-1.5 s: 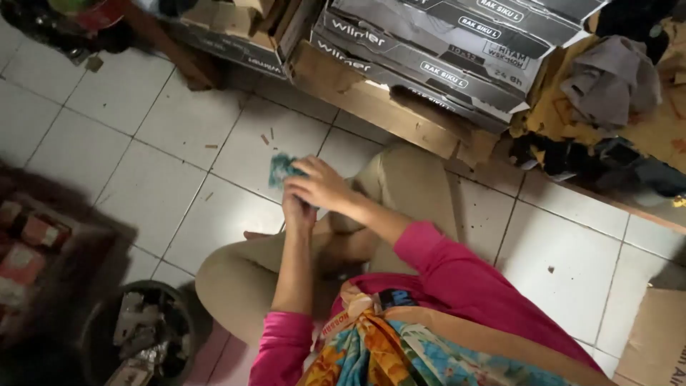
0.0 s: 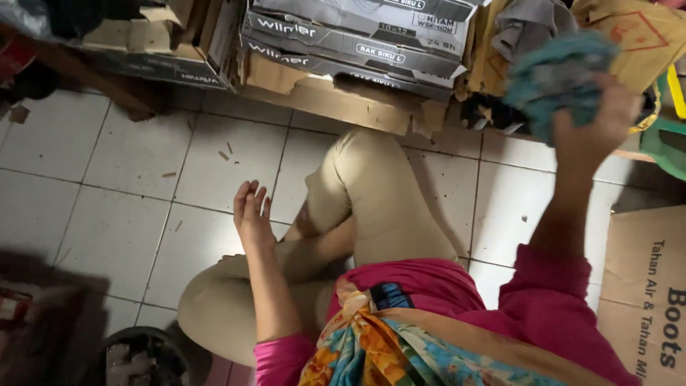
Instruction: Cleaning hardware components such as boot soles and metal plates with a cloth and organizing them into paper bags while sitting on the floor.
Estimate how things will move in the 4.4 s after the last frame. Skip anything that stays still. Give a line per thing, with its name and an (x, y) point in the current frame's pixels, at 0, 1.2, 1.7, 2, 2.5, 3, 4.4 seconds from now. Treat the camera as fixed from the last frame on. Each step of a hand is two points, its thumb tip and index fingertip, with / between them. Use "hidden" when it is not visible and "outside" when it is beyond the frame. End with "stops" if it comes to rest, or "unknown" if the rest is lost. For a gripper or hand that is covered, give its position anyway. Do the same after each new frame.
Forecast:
teal patterned cloth: (557, 81) hidden hidden hidden (452, 181) (500, 175) (613, 116)
light grey cloth: (531, 24) (512, 32) (609, 119) (668, 172) outside stops
left hand: (249, 196)/(248, 185) (288, 189)/(286, 183) (299, 185)/(296, 181) (334, 177)/(332, 170) (317, 186)/(311, 180) (418, 157)/(416, 118) (532, 55)/(518, 19)
right hand: (572, 116)/(592, 79) (516, 42)/(520, 29) unknown

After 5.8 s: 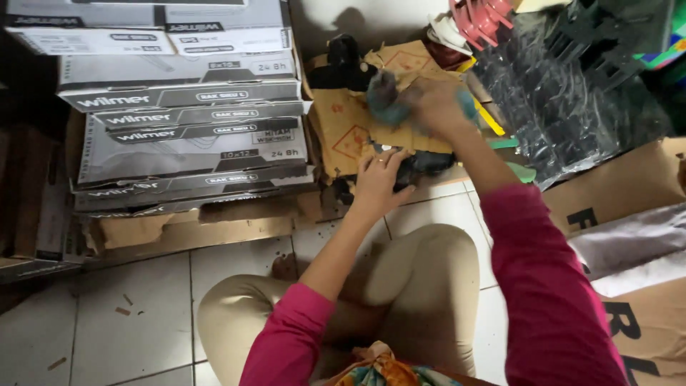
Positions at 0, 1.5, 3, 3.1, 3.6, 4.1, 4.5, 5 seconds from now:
teal patterned cloth: (413, 102) (503, 269) (503, 269) (503, 269) (503, 269) (505, 278) (484, 169) (348, 105)
black hoe head in brown paper sleeve: (413, 134) (416, 109) (367, 180) (365, 181) stops
left hand: (413, 186)/(408, 153) (392, 186)/(402, 189) (363, 226)/(363, 232) (362, 223)/(363, 230) (362, 216)/(362, 225) (360, 224)/(359, 232) (352, 214)/(361, 227) (347, 220)/(354, 224)
right hand: (417, 108)/(419, 99) (438, 128)/(442, 125) (402, 198)/(408, 186) (399, 179)/(410, 162) (402, 137)/(401, 138) (486, 267)/(485, 255) (485, 187)/(504, 178) (382, 107)/(383, 97)

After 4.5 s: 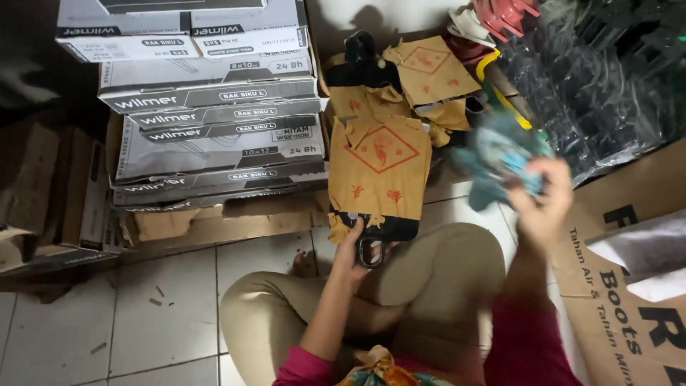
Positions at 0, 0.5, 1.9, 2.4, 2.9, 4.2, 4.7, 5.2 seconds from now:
teal patterned cloth: (502, 161) (360, 99) (408, 135) (427, 174) (500, 216) stops
black hoe head in brown paper sleeve: (378, 177) (374, 177) (391, 205) (327, 231) (435, 255) (340, 236) (338, 228) (335, 223)
left hand: (364, 205)/(373, 219) (361, 213)/(369, 218) (365, 228)/(377, 224) (371, 241)/(382, 232) (383, 270)/(397, 261) (331, 239)/(326, 244) (327, 232)/(314, 247) (349, 226)/(323, 240)
right hand: (503, 179)/(523, 169) (396, 100)/(396, 91) (378, 178)/(379, 161) (431, 180)/(458, 188) (513, 189)/(528, 189) (426, 185)/(429, 179) (413, 171)/(413, 164) (374, 195)/(384, 161)

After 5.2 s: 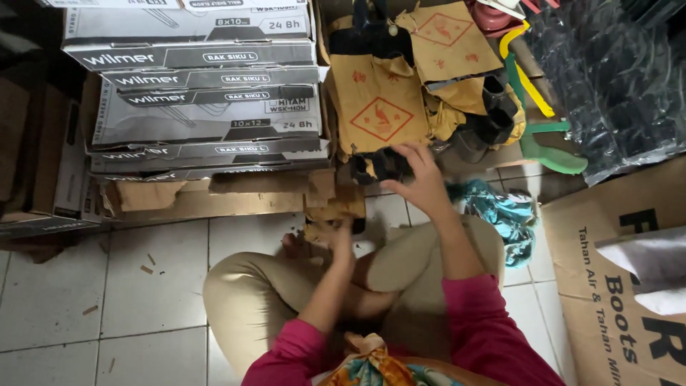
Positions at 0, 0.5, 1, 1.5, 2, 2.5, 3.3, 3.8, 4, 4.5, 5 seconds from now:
teal patterned cloth: (504, 218) (504, 218) (504, 218) (504, 218) (504, 218) (504, 218) (518, 172) (402, 114) (391, 147) (541, 205) (520, 234)
black hoe head in brown paper sleeve: (336, 209) (346, 226) (346, 226) (346, 226) (346, 226) (346, 226) (346, 226) (346, 226) (346, 226) hidden hidden
black hoe head in brown paper sleeve: (377, 94) (375, 85) (372, 80) (415, 53) (470, 89) (390, 111) (313, 134) (315, 172) (314, 183) (365, 185) (345, 258)
left hand: (350, 211)/(322, 223) (358, 205)/(357, 208) (367, 213)/(373, 210) (395, 105)/(371, 61) (413, 121)/(433, 35) (345, 148)/(346, 133) (253, 183)/(248, 181) (291, 216)/(289, 196) (309, 220)/(283, 197) (309, 219)/(290, 201) (300, 288)/(292, 260)
right hand: (379, 183)/(393, 145) (362, 26)/outside (371, 17)/outside (434, 37)/outside (399, 120)/(465, 96) (414, 168)/(427, 142) (519, 191)/(523, 172) (357, 134)/(358, 115) (334, 181)/(339, 160) (557, 192)/(582, 182) (394, 253)/(391, 240)

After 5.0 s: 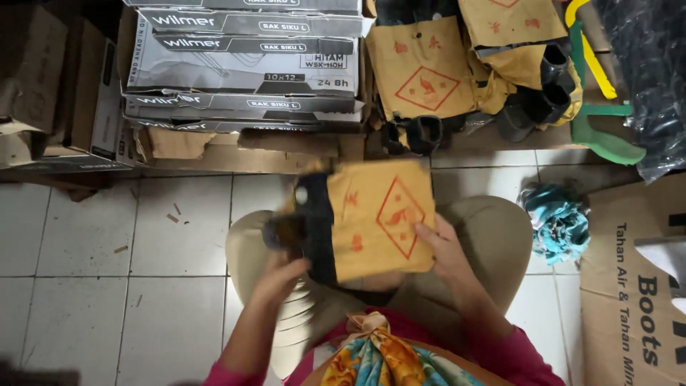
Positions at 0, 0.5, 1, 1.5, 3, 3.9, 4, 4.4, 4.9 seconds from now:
black hoe head in brown paper sleeve: (364, 223) (377, 200) (363, 179) (356, 183) (351, 183) (333, 189) stops
left hand: (317, 248)/(311, 220) (315, 206)/(325, 207) (356, 195)/(352, 193) (354, 209)/(342, 208) (358, 202)/(346, 182) (386, 179)/(388, 157) (377, 177)/(380, 156) (346, 180)/(356, 166) (354, 179)/(364, 165)
right hand: (414, 224)/(412, 212) (415, 174)/(416, 172) (385, 161)/(395, 155) (379, 162)/(385, 157) (397, 158)/(411, 109) (400, 156)/(413, 113) (395, 154)/(414, 111) outside outside

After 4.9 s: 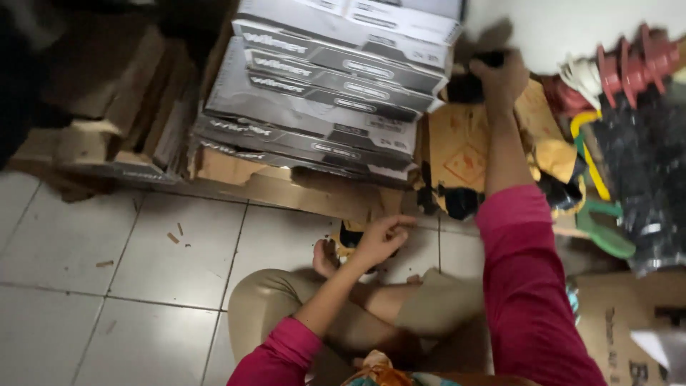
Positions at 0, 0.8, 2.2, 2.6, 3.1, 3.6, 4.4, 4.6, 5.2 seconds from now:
teal patterned cloth: (573, 300) (573, 300) (573, 300) (573, 300) (545, 283) (581, 258) (506, 191) (553, 262) (561, 332)
black hoe head in brown paper sleeve: (463, 134) (531, 101) (475, 206) (468, 228) (465, 195) (464, 194) (449, 195) (467, 193) (471, 259)
left hand: (407, 232)/(417, 220) (486, 187)/(491, 161) (453, 260)/(444, 245) (461, 261)/(445, 240) (467, 255)/(433, 226) (454, 269)/(417, 233) (434, 259)/(414, 228) (433, 257)/(411, 225) (433, 279)/(426, 249)
right hand: (473, 64)/(498, 52) (584, 82)/(646, 49) (454, 294)/(465, 261) (583, 304)/(597, 292) (545, 294)/(544, 282) (585, 276)/(612, 265) (525, 219)/(543, 202) (563, 264)/(578, 253) (535, 255)/(533, 261)

